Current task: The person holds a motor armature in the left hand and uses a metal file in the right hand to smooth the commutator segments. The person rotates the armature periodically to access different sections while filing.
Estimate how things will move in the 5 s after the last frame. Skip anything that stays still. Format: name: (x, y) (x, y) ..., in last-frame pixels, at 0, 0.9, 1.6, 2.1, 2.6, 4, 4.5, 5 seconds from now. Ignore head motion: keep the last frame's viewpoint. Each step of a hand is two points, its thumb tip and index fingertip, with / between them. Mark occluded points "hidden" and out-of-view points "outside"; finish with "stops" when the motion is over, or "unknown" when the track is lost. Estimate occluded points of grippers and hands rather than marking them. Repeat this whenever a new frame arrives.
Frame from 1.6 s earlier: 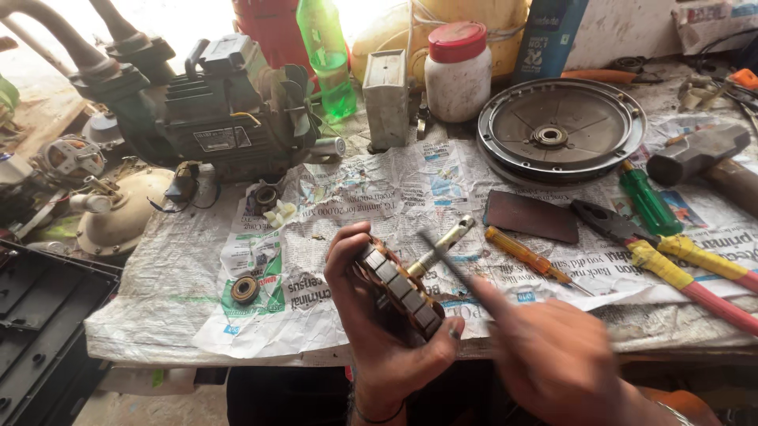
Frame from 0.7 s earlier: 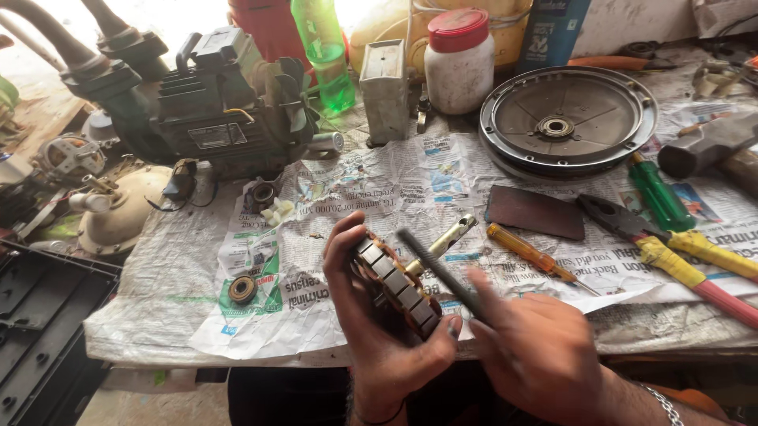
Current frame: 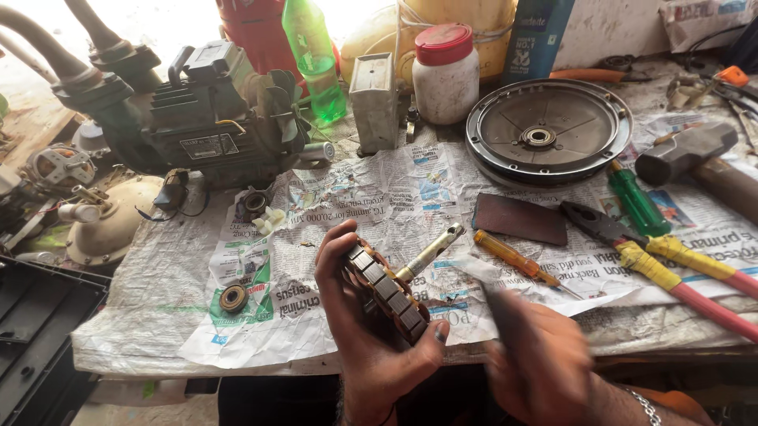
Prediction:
dark pointed metal rod (file): (516, 329) (483, 304) (458, 300) (452, 282) (526, 339) (549, 358) (476, 298) (451, 286)
left hand: (434, 324)/(349, 233) (433, 322)/(348, 233) (436, 324)/(352, 232) (438, 315)/(340, 223) (443, 328)/(344, 225) (446, 337)/(353, 233) (444, 335)/(351, 231) (435, 335)/(348, 231)
right hand: (495, 336)/(497, 286) (475, 327)/(475, 270) (469, 334)/(489, 269) (471, 329)/(477, 273) (506, 337)/(510, 293) (509, 336)/(534, 285) (491, 334)/(494, 284) (485, 340)/(463, 279)

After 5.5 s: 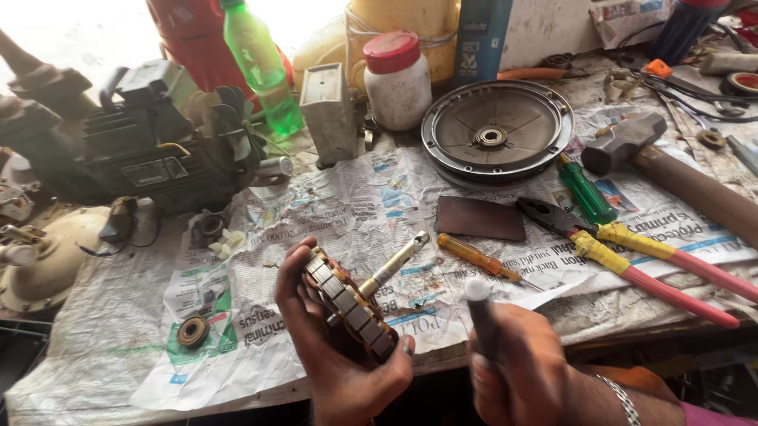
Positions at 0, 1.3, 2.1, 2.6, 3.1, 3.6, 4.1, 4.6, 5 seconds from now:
copper-wound motor armature with shaft: (351, 303) (370, 299) (360, 308) (362, 306) (359, 308) (357, 310) (367, 303) stops
dark pointed metal rod (file): (488, 335) (433, 297) (435, 317) (486, 328) (454, 331) (430, 311) (468, 316) (532, 349) (460, 309)
left hand: (404, 340)/(302, 245) (427, 337)/(317, 238) (410, 349)/(304, 258) (418, 345)/(308, 248) (414, 349)/(310, 260) (410, 346)/(306, 257) (417, 351)/(319, 248) (419, 346)/(319, 242) (417, 345)/(321, 242)
right hand: (477, 355)/(507, 309) (456, 335)/(445, 279) (454, 355)/(446, 297) (465, 356)/(466, 289) (463, 369)/(458, 303) (457, 355)/(447, 290) (470, 350)/(457, 286) (509, 341)/(522, 279) (471, 342)/(453, 286)

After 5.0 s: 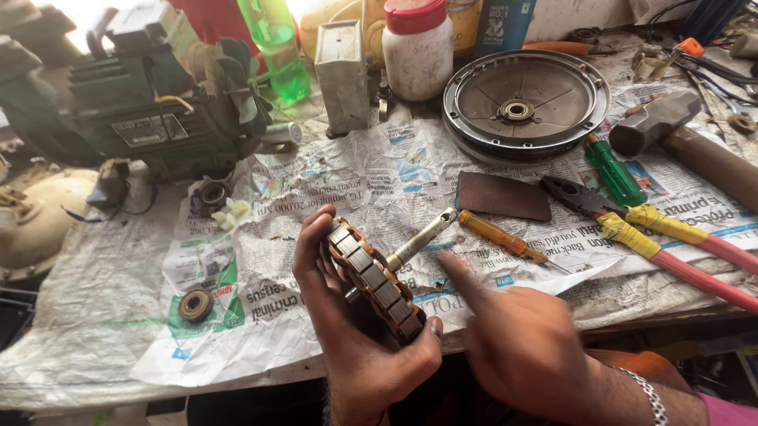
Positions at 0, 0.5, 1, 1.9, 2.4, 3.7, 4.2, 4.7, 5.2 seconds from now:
copper-wound motor armature with shaft: (375, 278) (382, 278) (372, 279) (376, 295) (367, 294) (376, 299) (377, 301) (367, 287) (370, 271)
dark pointed metal rod (file): (468, 288) (533, 300) (442, 271) (435, 281) (504, 314) (434, 287) (469, 307) (509, 209) (500, 221)
left hand: (426, 323)/(325, 214) (442, 324)/(328, 225) (415, 328)/(308, 231) (423, 346)/(308, 244) (399, 344)/(316, 232) (417, 353)/(336, 245) (418, 348)/(333, 232) (401, 332)/(334, 213) (396, 323)/(346, 198)
right hand: (476, 321)/(462, 264) (513, 313)/(524, 247) (475, 318)/(464, 260) (453, 320)/(444, 269) (488, 323)/(487, 269) (455, 322)/(442, 271) (468, 322)/(456, 270) (504, 226)/(506, 187) (426, 275)/(405, 243)

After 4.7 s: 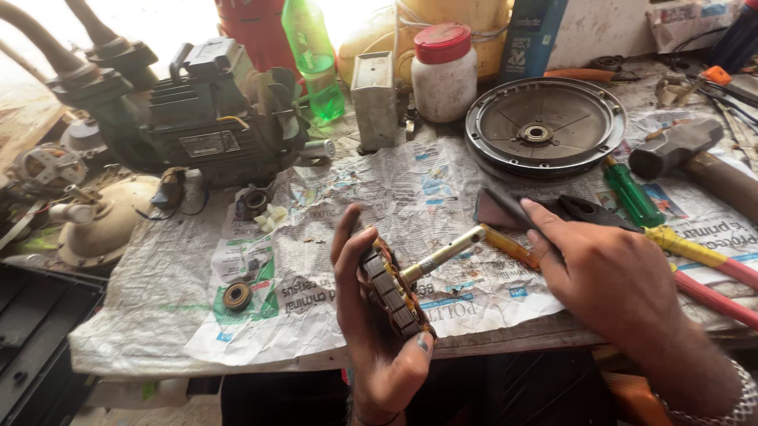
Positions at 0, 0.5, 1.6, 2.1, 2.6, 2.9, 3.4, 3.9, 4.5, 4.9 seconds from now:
copper-wound motor armature with shaft: (394, 291) (397, 278) (392, 270) (380, 217) (386, 229) (418, 227) (449, 259) (429, 250) (417, 273) (402, 269)
left hand: (424, 333)/(367, 223) (420, 325)/(378, 210) (404, 312)/(362, 205) (359, 291)/(319, 211) (387, 253)/(372, 228) (414, 259)/(400, 236) (409, 289)/(361, 282) (434, 283)/(398, 257) (449, 326)/(351, 252) (454, 352)/(360, 196)
right hand: (527, 244)/(530, 206) (449, 285)/(430, 255) (445, 274)/(427, 247) (414, 193)/(407, 187) (397, 199)/(372, 192) (427, 194)/(404, 192) (418, 230)/(439, 217) (413, 170)/(385, 176) (450, 336)/(379, 221) (478, 260)/(454, 202)

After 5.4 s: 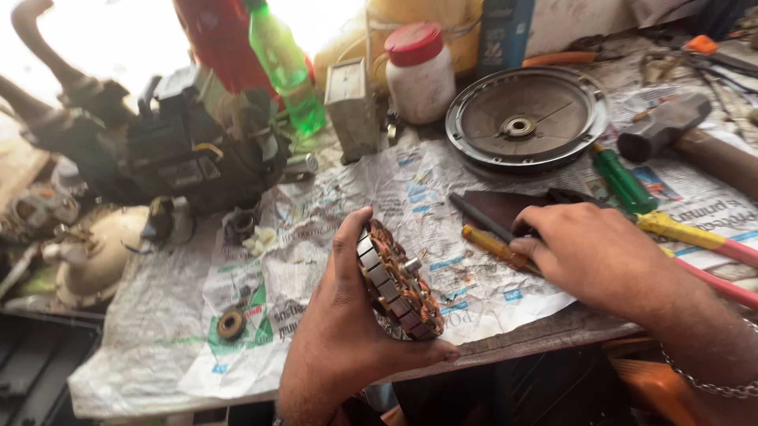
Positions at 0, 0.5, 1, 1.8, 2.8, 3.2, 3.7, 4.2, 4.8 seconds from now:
copper-wound motor armature with shaft: (397, 278) (401, 279) (414, 277) (422, 290) (424, 290) (425, 289) (423, 289) stops
dark pointed metal rod (file): (500, 232) (521, 223) (586, 200) (568, 319) (579, 355) (551, 315) (585, 350) (556, 348) (558, 354)
left hand: (456, 358)/(358, 200) (473, 361)/(366, 201) (474, 344)/(372, 207) (480, 349)/(384, 213) (479, 344)/(383, 213) (478, 348)/(385, 213) (479, 346)/(382, 210) (478, 349)/(379, 214) (477, 348)/(376, 213)
right hand: (519, 248)/(525, 234) (531, 229)/(541, 228) (550, 244)/(582, 183) (525, 306)/(489, 262) (555, 348)/(519, 295) (527, 320)/(518, 281) (541, 342)/(544, 325) (522, 327)/(522, 293) (550, 353)/(544, 321)

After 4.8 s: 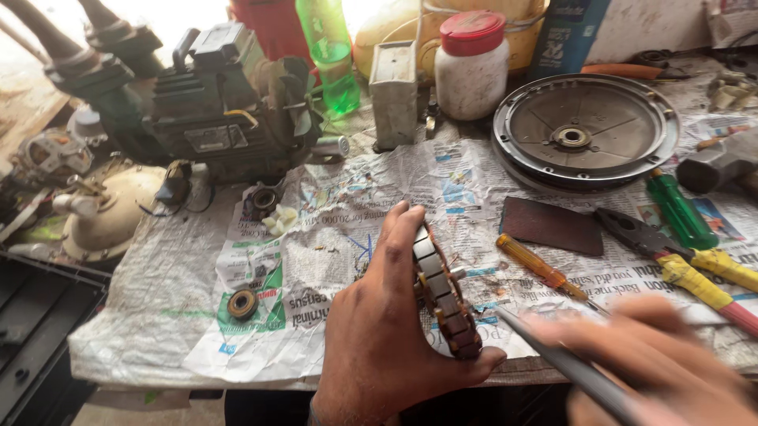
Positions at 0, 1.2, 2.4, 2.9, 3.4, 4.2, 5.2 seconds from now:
copper-wound motor armature with shaft: (443, 290) (439, 286) (434, 268) (424, 253) (427, 264) (435, 272) (440, 271)
dark pointed metal rod (file): (586, 379) (578, 360) (543, 335) (485, 280) (502, 294) (531, 337) (549, 310)
left hand: (496, 359)/(410, 205) (493, 355)/(399, 206) (471, 324)/(389, 201) (415, 258)/(386, 196) (408, 262)/(386, 199) (471, 323)/(388, 199) (475, 331)/(392, 196)
right hand: (566, 373)/(566, 340) (559, 363)/(564, 341) (519, 334)/(520, 299) (489, 282)/(481, 265) (499, 298)/(501, 274) (523, 334)/(530, 309) (504, 312)/(526, 287)

